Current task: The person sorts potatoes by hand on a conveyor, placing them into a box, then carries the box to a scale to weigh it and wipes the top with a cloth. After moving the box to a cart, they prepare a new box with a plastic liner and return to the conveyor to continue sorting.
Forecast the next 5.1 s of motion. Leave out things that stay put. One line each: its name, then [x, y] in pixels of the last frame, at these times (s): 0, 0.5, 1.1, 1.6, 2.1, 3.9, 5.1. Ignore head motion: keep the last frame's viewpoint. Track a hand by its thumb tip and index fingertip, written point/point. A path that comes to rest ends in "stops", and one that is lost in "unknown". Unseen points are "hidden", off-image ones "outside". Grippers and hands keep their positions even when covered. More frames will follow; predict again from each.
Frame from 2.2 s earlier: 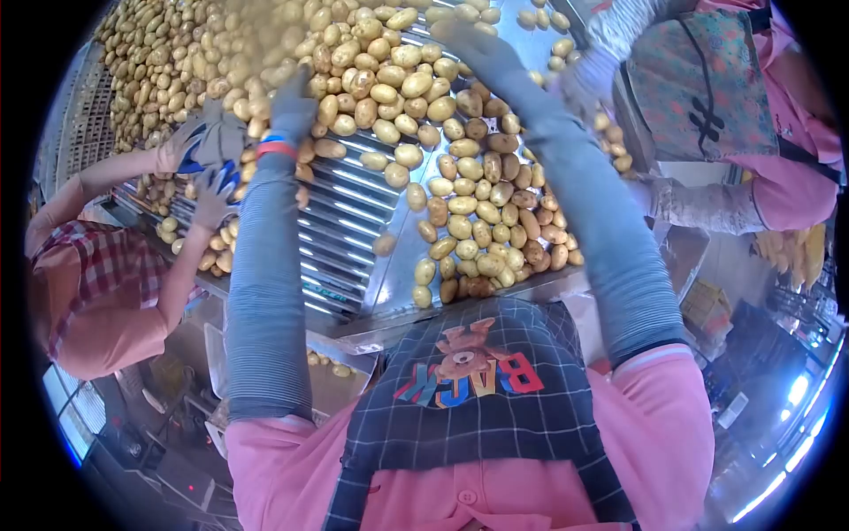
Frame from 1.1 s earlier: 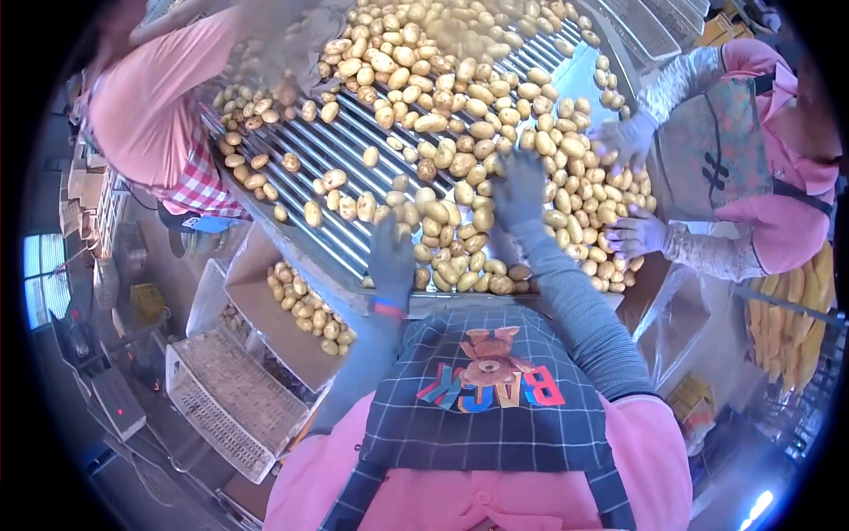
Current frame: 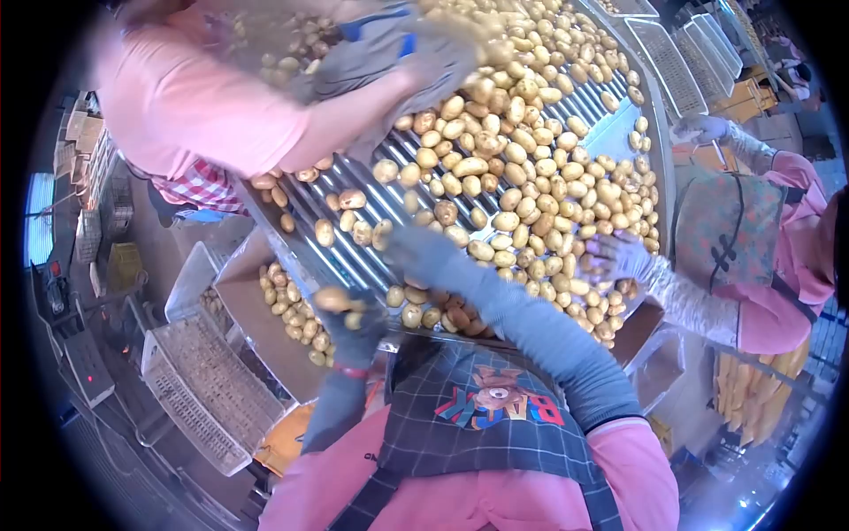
few small potatoes: hidden hidden hidden hidden [477, 310] [337, 454] hidden
left hand: [334, 305]/[354, 297] [342, 262]/[347, 255] [366, 168]/[356, 152] [384, 190]/[377, 173] [490, 306]/[492, 287] [324, 459]/[331, 458] [422, 272]/[408, 246]
right hand: [392, 258]/[391, 242] [440, 203]/[424, 187] [446, 226]/[444, 218] [524, 289]/[520, 268] [501, 316]/[505, 286] [469, 285]/[460, 269] [464, 294]/[461, 284]

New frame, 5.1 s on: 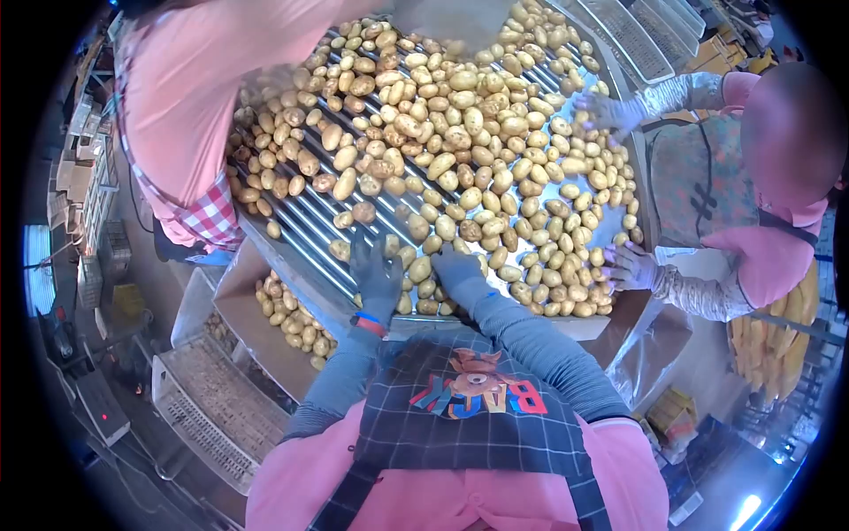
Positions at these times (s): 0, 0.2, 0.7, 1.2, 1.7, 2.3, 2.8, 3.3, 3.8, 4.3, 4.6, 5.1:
handful of blemished potatoes: hidden hidden hidden hidden hidden hidden hidden hidden [311, 310] [236, 431] [252, 424] [218, 480]
handful of brownish potatoes: hidden hidden hidden hidden hidden hidden hidden hidden hidden [208, 350] [169, 490] hidden
left hand: [399, 257]/[383, 234] [401, 218]/[395, 199] [241, 337]/[230, 332] [390, 269]/[394, 248] [401, 206]/[396, 180] [388, 143]/[383, 133] [414, 159]/[396, 143] [416, 182]/[413, 181] [276, 300]/[319, 288] [227, 439]/[231, 419] [243, 432]/[245, 415] [210, 471]/[210, 467]
right hand: [446, 276]/[441, 266] [450, 274]/[445, 259] [481, 259]/[478, 249] [456, 307]/[439, 280] [455, 238]/[459, 218] [417, 219]/[411, 195] [445, 267]/[451, 251] [464, 259]/[466, 241] [454, 206]/[454, 185] [210, 354]/[191, 331] [168, 448]/[161, 433] [292, 347]/[283, 335]

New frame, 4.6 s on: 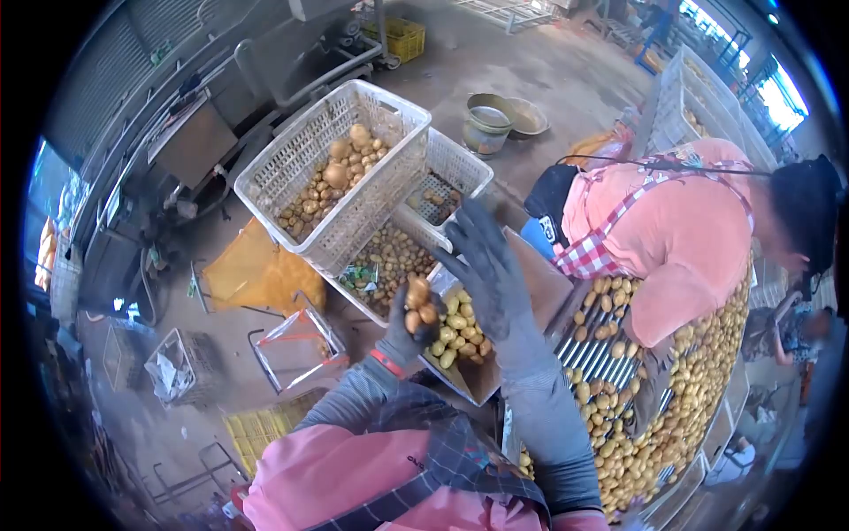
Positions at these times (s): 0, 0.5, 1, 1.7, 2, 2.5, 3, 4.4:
handful of blemished potatoes: [419, 304] [290, 191] [373, 260] hidden hidden hidden hidden hidden
left hand: [402, 285]/[430, 296] [306, 184]/[308, 181] [378, 249]/[383, 246] [408, 283]/[407, 282] [543, 375]/[560, 361] [525, 482]/[556, 465] [527, 490]/[548, 489] [539, 478]/[551, 470]
right hand: [484, 245]/[477, 212] [531, 377]/[538, 366] [542, 428]/[539, 420] [521, 448]/[530, 439] [511, 487]/[528, 481] outside outside [542, 529]/[545, 528]

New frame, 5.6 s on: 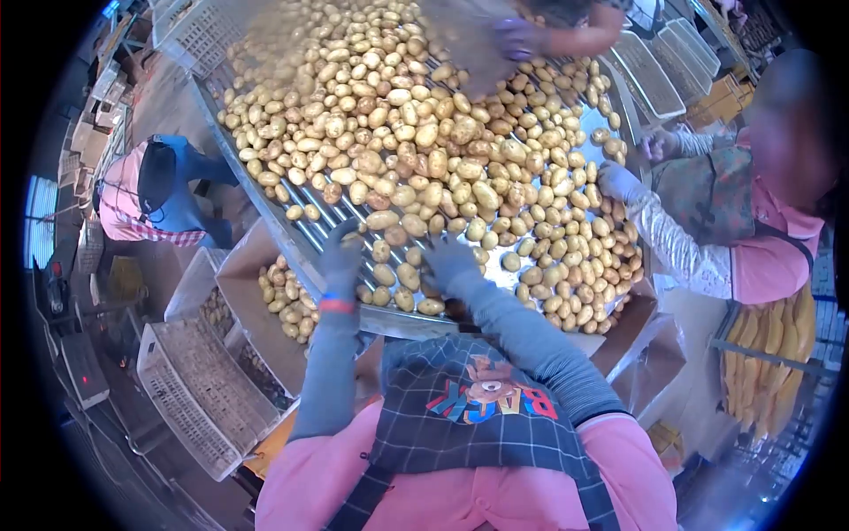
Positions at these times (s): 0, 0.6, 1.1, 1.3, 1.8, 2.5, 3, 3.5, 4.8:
pair of yellow potatoes: hidden [414, 248] [411, 312] [282, 297] hidden hidden hidden hidden hidden
oval yellow potato: hidden hidden hidden [525, 283] [398, 296] hidden hidden hidden hidden
yellow potato: hidden hidden hidden hidden hidden hidden [431, 245] [408, 272] hidden
left hand: [356, 243]/[352, 229] [427, 248]/[427, 231] [392, 296]/[413, 297] [285, 293]/[279, 284] [399, 300]/[395, 282] [312, 280]/[308, 269] [448, 248]/[436, 228] [388, 269]/[396, 261] [406, 253]/[409, 224]
right hand: [426, 272]/[434, 252] [443, 247]/[444, 226] [478, 305]/[480, 299] [526, 268]/[515, 267] [465, 282]/[467, 251] [478, 295]/[477, 284] [494, 289]/[495, 274] [504, 264]/[509, 250] [460, 280]/[458, 280]

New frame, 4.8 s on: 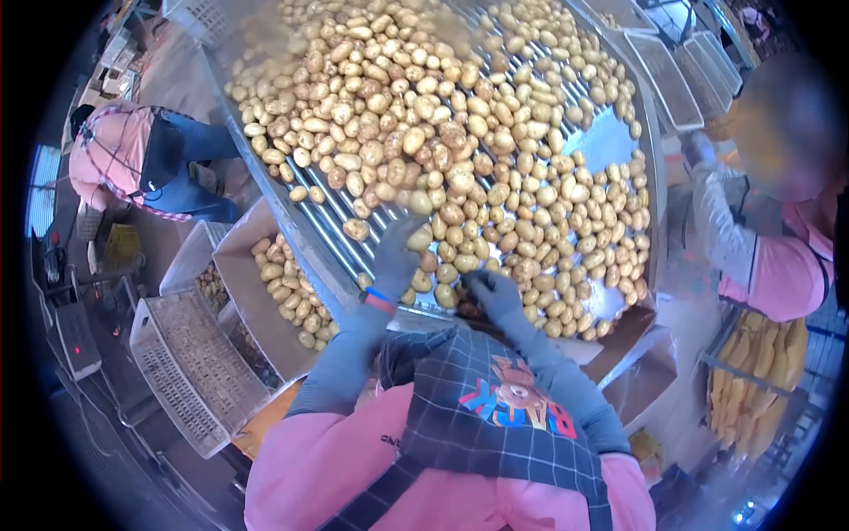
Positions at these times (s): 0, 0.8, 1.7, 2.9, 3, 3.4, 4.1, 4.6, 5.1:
round yellow potato: [419, 239] [345, 285] hidden hidden hidden hidden hidden hidden hidden
handful of yellow potatoes: hidden hidden hidden [274, 279] [238, 298] [217, 369] hidden hidden hidden
handful of small potatoes: hidden hidden hidden hidden hidden hidden [387, 306] [412, 304] [454, 293]
left hand: [412, 248]/[418, 219] [352, 288]/[341, 267] [439, 247]/[438, 230] [296, 272]/[271, 258] [257, 294]/[231, 282] [208, 370]/[209, 368] [382, 296]/[390, 276] [401, 294]/[427, 278] [452, 283]/[476, 268]
right hand: [467, 282]/[465, 281] [478, 299]/[474, 287] [533, 250]/[532, 242] [554, 184]/[548, 166] [554, 185]/[547, 170] [543, 188]/[543, 168] [521, 188]/[523, 182] [497, 182]/[500, 174] [502, 247]/[504, 234]

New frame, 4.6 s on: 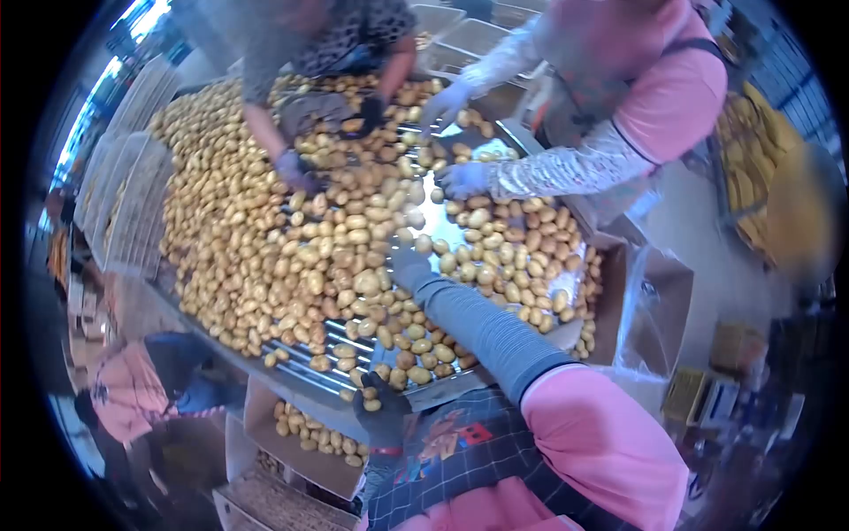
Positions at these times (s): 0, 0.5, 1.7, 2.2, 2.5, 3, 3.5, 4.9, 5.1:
plastic-lined cardboard box of potatoes: [594, 299] [594, 299] [594, 299] [594, 299] [594, 299] [594, 299] [594, 299] [594, 466] [571, 451]
handful of small potatoes: [370, 398] [389, 376] [388, 466] [372, 488] outside hidden hidden hidden hidden
left hand: [358, 396]/[369, 375] [380, 370]/[395, 347] [365, 462]/[375, 454] [361, 485]/[366, 485] outside [305, 433]/[284, 428] [440, 409]/[446, 397] [616, 493]/[622, 493] [610, 474]/[615, 472]
right hand: [392, 263]/[392, 254] [403, 320]/[404, 307] [423, 216]/[413, 199] [305, 464]/[280, 455] [369, 402]/[360, 391] [467, 380]/[459, 354] [588, 313]/[589, 299] [611, 397]/[599, 393] [562, 386]/[551, 377]

